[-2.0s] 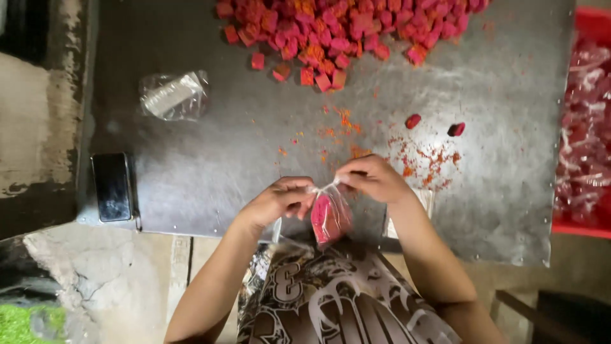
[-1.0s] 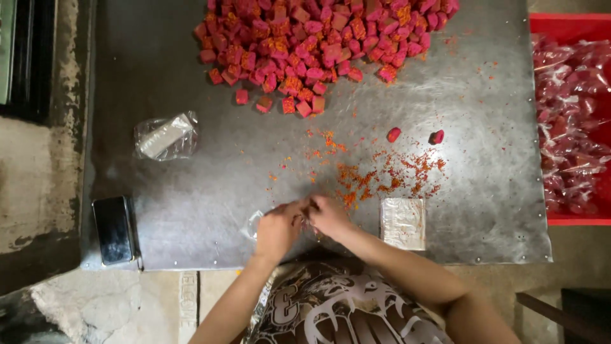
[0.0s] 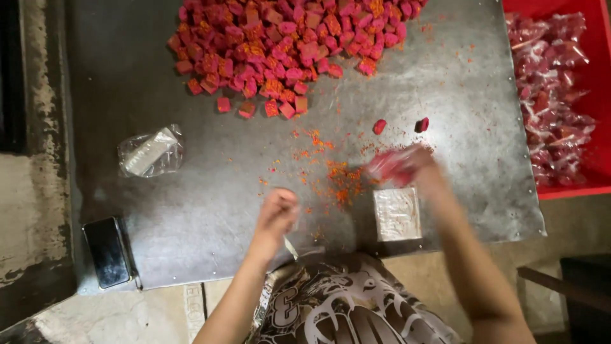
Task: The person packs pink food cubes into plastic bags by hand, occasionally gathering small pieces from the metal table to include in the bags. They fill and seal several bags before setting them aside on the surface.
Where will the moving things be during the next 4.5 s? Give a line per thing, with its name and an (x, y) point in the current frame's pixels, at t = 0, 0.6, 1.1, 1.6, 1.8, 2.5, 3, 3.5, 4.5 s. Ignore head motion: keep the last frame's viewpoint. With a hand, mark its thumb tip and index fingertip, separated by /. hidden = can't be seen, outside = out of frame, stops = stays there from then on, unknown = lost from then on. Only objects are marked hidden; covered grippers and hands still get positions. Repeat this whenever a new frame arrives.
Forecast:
small clear plastic bag: (294, 247) (300, 221) (325, 223) (324, 232) (330, 212) (303, 211) (292, 195) (257, 204) (287, 203)
left hand: (296, 215)/(293, 205) (261, 208)/(261, 199) (301, 208)/(292, 208) (309, 224)/(306, 229) (306, 223)/(296, 226) (284, 220)/(295, 207) (276, 216)/(280, 201) (246, 222)/(249, 205) (268, 220)/(272, 196)
right hand: (415, 153)/(396, 163) (314, 200)/(311, 204) (321, 194)/(318, 195) (316, 200)/(324, 197) (305, 214)/(305, 212) (320, 209)/(318, 193) (304, 227)/(296, 210) (285, 214)/(282, 192) (322, 125)/(300, 135)

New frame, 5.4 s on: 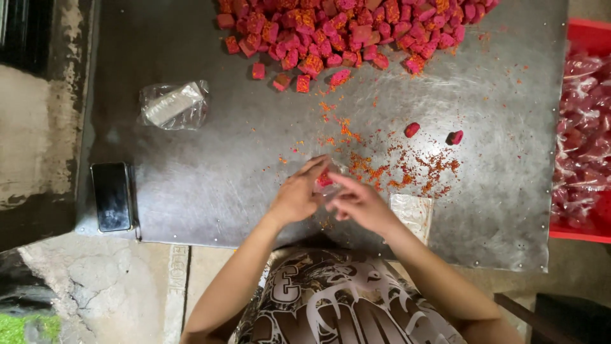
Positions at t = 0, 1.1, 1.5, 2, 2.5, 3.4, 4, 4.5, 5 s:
small clear plastic bag: (327, 183) (317, 208) (302, 202) (314, 203) (316, 189) (310, 192) (348, 201) hidden hidden
handful of pink cubes: (325, 180) (317, 211) (301, 205) hidden hidden hidden (348, 203) hidden hidden
left hand: (321, 195)/(326, 157) (301, 194)/(306, 197) (294, 184)/(296, 191) (306, 193)/(310, 173) (310, 194)/(312, 178) (310, 196)/(313, 189) (333, 200)/(328, 189) (293, 205)/(287, 167) (303, 203)/(302, 179)
right hand: (335, 201)/(327, 176) (340, 186)/(332, 185) (325, 193)/(320, 194) (313, 184)/(312, 186) (314, 187)/(314, 191) (316, 189)/(314, 186) (361, 177)/(357, 174) (440, 166)/(443, 169) (410, 209)/(424, 208)

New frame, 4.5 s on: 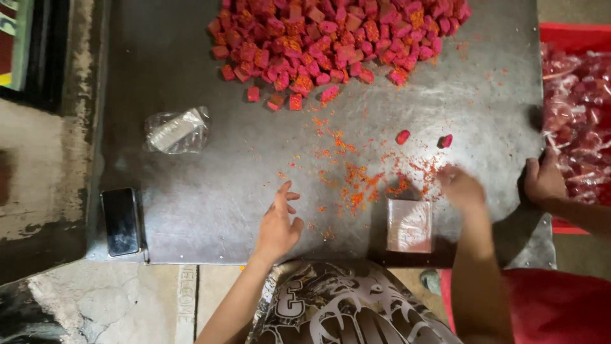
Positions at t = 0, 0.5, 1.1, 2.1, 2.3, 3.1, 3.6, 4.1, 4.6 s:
printed packet of plastic bags: (410, 226) (404, 231) (365, 218) (310, 187) (307, 182) (391, 202) (558, 219) (504, 219) (504, 219)
crinkled clear packet of bags: (178, 131) (178, 131) (178, 131) (178, 131) (178, 131) (178, 131) (199, 137) (254, 172) (266, 178)
left hand: (295, 222)/(288, 185) (305, 219)/(302, 197) (329, 223)/(326, 205) (305, 201)/(303, 204) (312, 200)/(313, 205) (233, 137)/(209, 122) (186, 151)/(187, 156) (273, 198)/(271, 186) (273, 201)/(271, 191)
right hand: (441, 176)/(444, 179) (414, 221)/(429, 219) (376, 202)/(372, 192) (351, 181)/(360, 162) (329, 207)/(330, 176) (418, 189)/(415, 180) (531, 227)/(550, 221) (342, 194)/(338, 172) (290, 181)/(290, 176)

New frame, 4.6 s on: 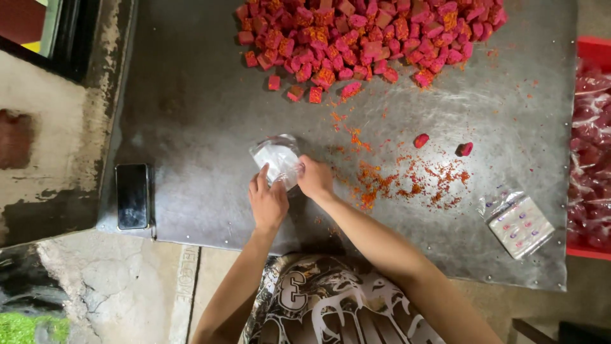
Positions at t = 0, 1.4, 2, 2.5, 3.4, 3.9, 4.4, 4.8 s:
crinkled clear packet of bags: (278, 161) (296, 160) (301, 159) (302, 159) (303, 157) (284, 167) (210, 147) (210, 147)
small clear plastic bag: hidden hidden hidden hidden hidden hidden (252, 254) (312, 212)
left hand: (281, 186)/(279, 176) (295, 185)/(290, 178) (300, 191)/(298, 179) (307, 188)/(298, 178) (302, 183)/(298, 179) (298, 206)/(302, 202) (236, 248)/(241, 243) (282, 214)/(291, 206)
right hand: (298, 167)/(299, 162) (311, 181)/(311, 171) (315, 178)/(321, 164) (312, 181)/(322, 165) (315, 174)/(319, 171) (294, 181)/(292, 170) (248, 152)/(250, 123) (359, 172)/(302, 184)

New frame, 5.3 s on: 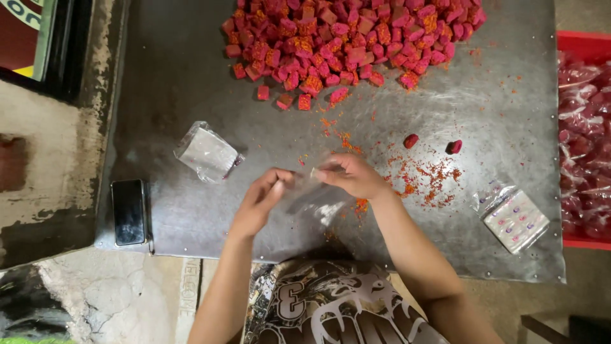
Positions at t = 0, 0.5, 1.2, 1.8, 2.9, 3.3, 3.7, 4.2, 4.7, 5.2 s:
small clear plastic bag: (316, 198) (344, 187) (357, 195) (316, 213) (336, 213) (320, 199) (314, 182) (314, 188) (215, 105) (210, 108)
spare clear plastic bags: hidden hidden hidden hidden hidden hidden hidden (255, 229) (257, 199) (257, 199)
pile of pink food cubes: (348, 43) (348, 43) (348, 43) (348, 43) (348, 43) (348, 43) (348, 43) (348, 43) (348, 43) (383, 69)
left hand: (288, 183)/(293, 186) (297, 171)/(301, 197) (311, 166)/(313, 193) (277, 159)/(290, 178) (325, 203)/(321, 203) (320, 204)/(312, 203) (296, 191)/(295, 192) (308, 226)/(311, 214) (189, 107)/(181, 84) (192, 89)/(197, 73)
right hand: (320, 176)/(316, 174) (295, 205)/(306, 212) (317, 176)/(323, 192) (313, 173)/(325, 176) (329, 185)/(335, 186) (329, 196)/(327, 189) (323, 206)/(322, 193) (319, 226)/(314, 217) (428, 140)/(430, 121) (514, 117)/(501, 110)

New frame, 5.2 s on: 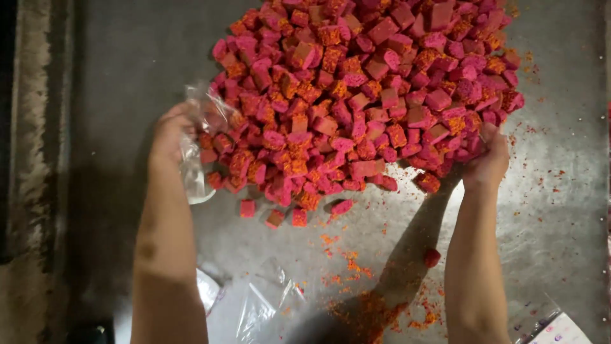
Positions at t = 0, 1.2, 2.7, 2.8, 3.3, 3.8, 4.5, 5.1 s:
small clear plastic bag: (202, 134) (312, 203) (311, 225) (307, 221) (318, 220) (321, 239) (310, 262) (323, 242)
handful of pink cubes: hidden (387, 184) (308, 228) (306, 222) (315, 228) (322, 245) (310, 262) hidden
pile of pink food cubes: (358, 100) (324, 108) stops
left hand: (184, 118)/(189, 101) (288, 205)/(304, 181) (296, 236)/(307, 205) (294, 236)/(297, 208) (310, 230)/(313, 218) (312, 231)/(312, 236) (308, 245)/(317, 223) (325, 243)/(326, 232)
right hand: (500, 132)/(487, 126) (402, 169)/(388, 160) (325, 250)/(323, 228) (320, 248)/(325, 235) (330, 210)/(325, 205) (344, 221)/(337, 220) (310, 234)/(310, 233) (322, 231)/(327, 229)

